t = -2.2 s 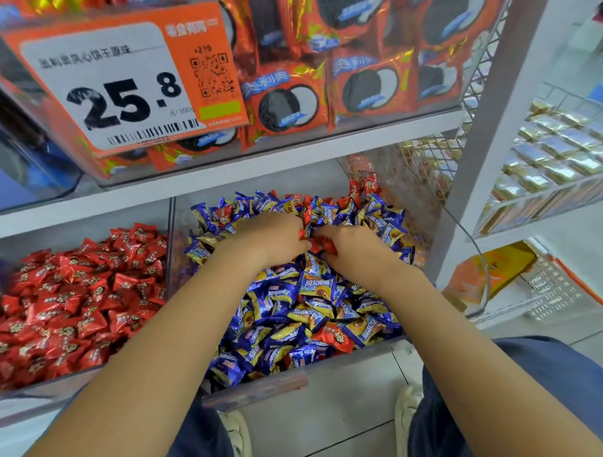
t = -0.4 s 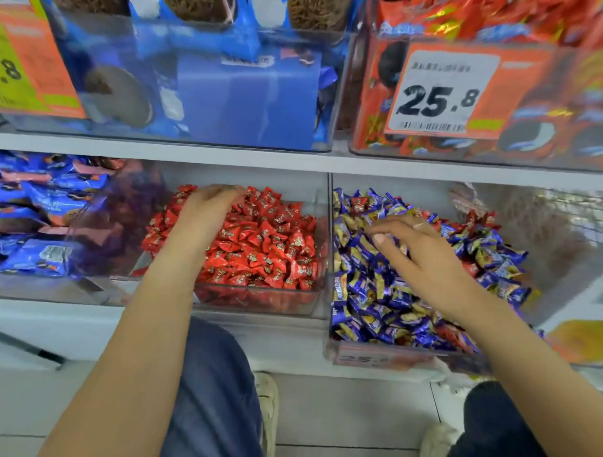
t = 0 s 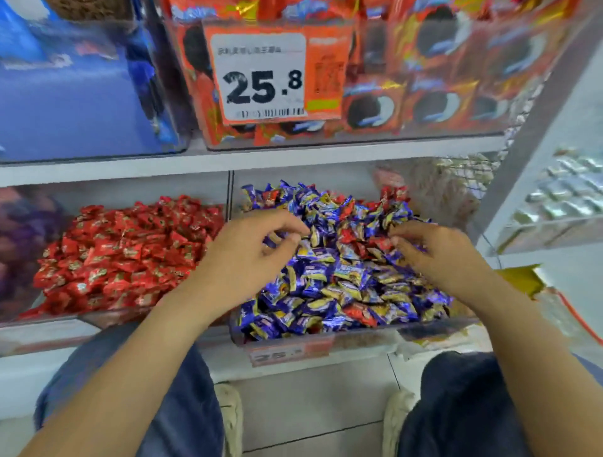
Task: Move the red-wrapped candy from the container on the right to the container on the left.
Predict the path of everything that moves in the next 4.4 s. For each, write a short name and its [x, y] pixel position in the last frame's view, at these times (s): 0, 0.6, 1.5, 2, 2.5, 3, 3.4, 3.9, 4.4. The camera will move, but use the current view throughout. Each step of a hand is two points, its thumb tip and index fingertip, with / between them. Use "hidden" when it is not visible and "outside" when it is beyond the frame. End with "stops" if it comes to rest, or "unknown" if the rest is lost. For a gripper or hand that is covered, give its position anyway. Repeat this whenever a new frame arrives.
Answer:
handful of red-wrapped candies: hidden hidden hidden hidden hidden [335, 257] [320, 224] [318, 252] [329, 257]
handful of red-wrapped candies: hidden hidden hidden hidden hidden [364, 281] [403, 242] [384, 252] [393, 295]
left hand: [303, 236]/[315, 233] [368, 288]/[380, 258] [426, 223]/[405, 198] [404, 238]/[404, 221] [361, 286]/[365, 262] [357, 273]/[353, 239] [333, 230]/[329, 222] [336, 255]/[318, 240] [357, 280]/[342, 255]
right hand: [391, 238]/[386, 234] [402, 260]/[400, 246] [396, 254]/[404, 240] [391, 279]/[395, 245] [413, 264]/[391, 238] [350, 288]/[347, 268] [389, 247]/[388, 247] [364, 252]/[379, 248] [363, 310]/[354, 289]

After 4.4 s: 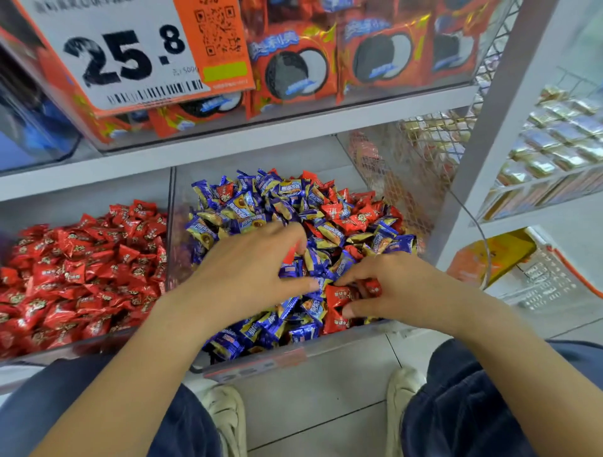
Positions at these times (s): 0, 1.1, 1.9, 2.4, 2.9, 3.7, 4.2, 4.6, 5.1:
handful of red-wrapped candies: [289, 255] [267, 223] [269, 254] [344, 197] [345, 217] [329, 229] [318, 235] [315, 214] [73, 268]
handful of red-wrapped candies: [369, 286] [367, 266] [371, 218] [359, 223] [368, 223] [365, 217] [354, 254] [384, 219] [182, 259]
left hand: [324, 278]/[306, 251] [272, 210]/[274, 221] [282, 252]/[280, 230] [345, 208]/[355, 190] [352, 215]/[343, 224] [328, 233]/[311, 233] [319, 231]/[339, 216] [329, 211]/[332, 212] [66, 258]/[87, 274]
right hand: [336, 309]/[326, 285] [350, 278]/[365, 275] [367, 222]/[358, 188] [358, 231]/[348, 205] [365, 233]/[361, 214] [353, 224]/[353, 221] [354, 250]/[371, 255] [366, 223]/[372, 231] [171, 261]/[183, 278]

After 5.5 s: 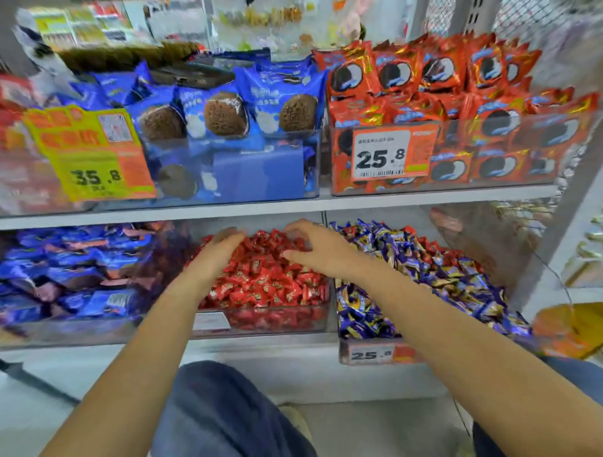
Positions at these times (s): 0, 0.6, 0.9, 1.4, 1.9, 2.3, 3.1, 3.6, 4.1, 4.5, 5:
handful of red-wrapped candies: hidden hidden hidden hidden hidden hidden [411, 271] [405, 265] [376, 250] [377, 240] [378, 287]
handful of red-wrapped candies: hidden hidden hidden hidden hidden hidden hidden [446, 278] [436, 264] [444, 263] [464, 284]
left hand: [246, 231]/[245, 228] [413, 279]/[409, 256] [448, 271]/[441, 248] [478, 279]/[460, 264] [472, 277]/[478, 277] [445, 277]/[449, 277] [407, 260]/[402, 253] [411, 272]/[416, 260] [378, 261]/[395, 249] [396, 246]/[396, 240] [392, 299]/[385, 283]
right hand: [282, 254]/[284, 230] [497, 298]/[488, 283] [518, 279]/[516, 267] [535, 271]/[515, 253] [536, 268]/[512, 260] [531, 273]/[519, 262] [446, 301]/[436, 275] [437, 278]/[428, 270] [419, 267]/[417, 250] [426, 262]/[431, 258] [450, 298]/[441, 260]

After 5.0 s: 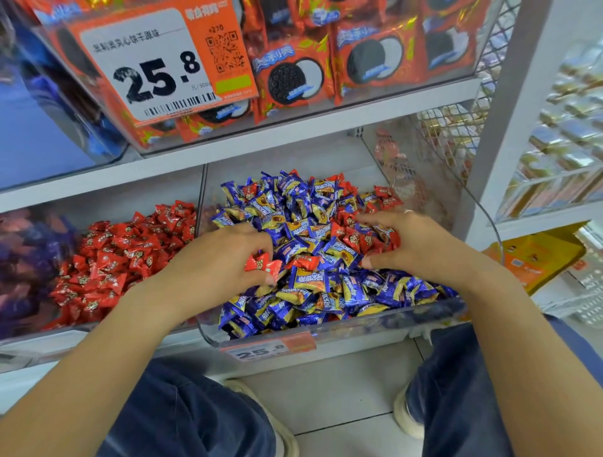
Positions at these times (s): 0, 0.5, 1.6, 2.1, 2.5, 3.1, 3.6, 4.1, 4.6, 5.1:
handful of red-wrapped candies: [263, 266] [274, 250] [105, 229] [72, 236] hidden hidden hidden hidden hidden hidden
handful of red-wrapped candies: [379, 239] [353, 237] [198, 227] hidden hidden hidden hidden hidden hidden hidden
handful of red-wrapped candies: hidden hidden hidden hidden hidden hidden hidden [296, 244] [276, 200] [263, 203]
left hand: [281, 277]/[276, 256] [292, 263]/[288, 244] [125, 225]/[125, 223] [78, 224]/[86, 226] [181, 280]/[177, 243] [118, 237]/[123, 235] [279, 223]/[292, 214] [311, 249]/[315, 243] [292, 206]/[293, 201] [275, 205]/[277, 203]
right hand: [361, 262]/[352, 212] [353, 246]/[333, 223] [187, 220]/[181, 217] [121, 256]/[122, 217] [181, 241]/[165, 201] [209, 233]/[212, 220] [380, 225]/[373, 214] [350, 248]/[337, 200] [316, 234]/[310, 217] [368, 225]/[351, 177]

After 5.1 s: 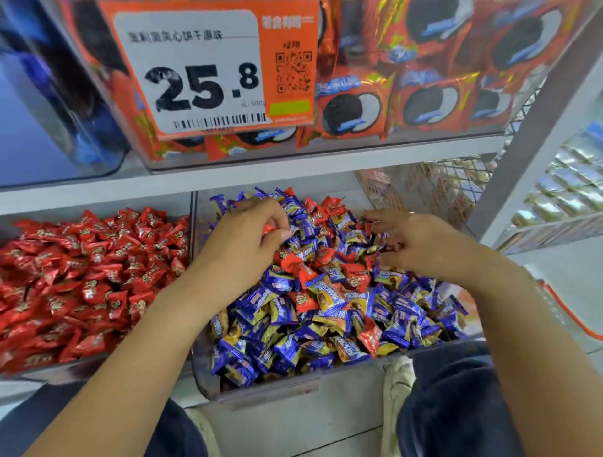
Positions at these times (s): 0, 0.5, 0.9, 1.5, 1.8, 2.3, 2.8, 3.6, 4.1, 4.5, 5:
handful of red-wrapped candies: [270, 228] [281, 251] [290, 269] [283, 252] [300, 297] [317, 252] [321, 256] [327, 261] [315, 254] [318, 267] [305, 240]
handful of red-wrapped candies: hidden hidden [357, 263] [372, 240] [377, 257] [356, 270] [395, 247] [385, 243] [368, 261] [350, 268] [367, 246]
left hand: [283, 231]/[288, 229] [329, 282]/[310, 250] [319, 274]/[308, 249] [319, 251]/[326, 233] [320, 320]/[319, 285] [329, 257]/[319, 245] [334, 266]/[327, 253] [332, 267]/[325, 246] [335, 254]/[324, 250] [326, 272]/[315, 260] [331, 244]/[318, 237]
right hand: [375, 257]/[358, 206] [352, 288]/[325, 246] [349, 265]/[335, 249] [363, 249]/[368, 247] [344, 265]/[346, 258] [329, 282]/[350, 283] [362, 248]/[393, 264] [368, 247]/[384, 254] [349, 264]/[352, 253] [338, 273]/[343, 253] [358, 239]/[360, 243]

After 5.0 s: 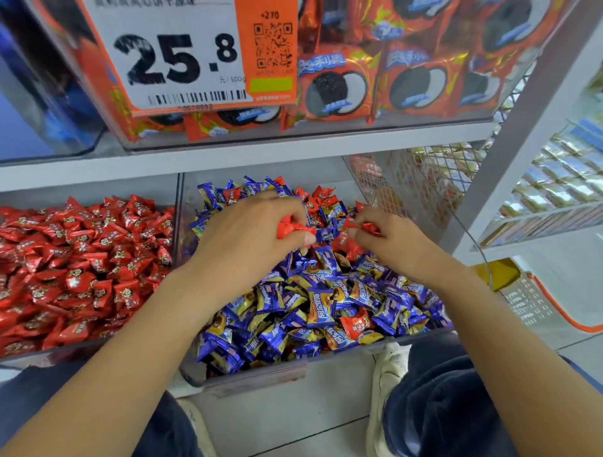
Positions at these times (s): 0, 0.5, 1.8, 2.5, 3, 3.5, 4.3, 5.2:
handful of red-wrapped candies: [293, 228] [70, 245] hidden hidden hidden hidden hidden hidden
handful of red-wrapped candies: [356, 236] [167, 253] hidden hidden hidden hidden hidden hidden
handful of red-wrapped candies: hidden hidden [326, 201] [350, 228] [366, 245] [310, 283] [290, 232] [305, 246]
handful of red-wrapped candies: hidden hidden [357, 288] [396, 240] [401, 255] [397, 245] [372, 286] [323, 243]
left hand: [319, 231]/[306, 225] [114, 237]/[97, 254] [306, 260]/[312, 251] [371, 229]/[336, 206] [370, 265]/[372, 246] [321, 297]/[322, 281] [299, 237]/[296, 227] [311, 252]/[301, 239]
right hand: [347, 229]/[350, 233] [147, 261]/[161, 265] [348, 297]/[326, 276] [404, 239]/[378, 216] [410, 253]/[392, 247] [415, 255]/[380, 238] [355, 295]/[348, 298] [317, 249]/[326, 243]

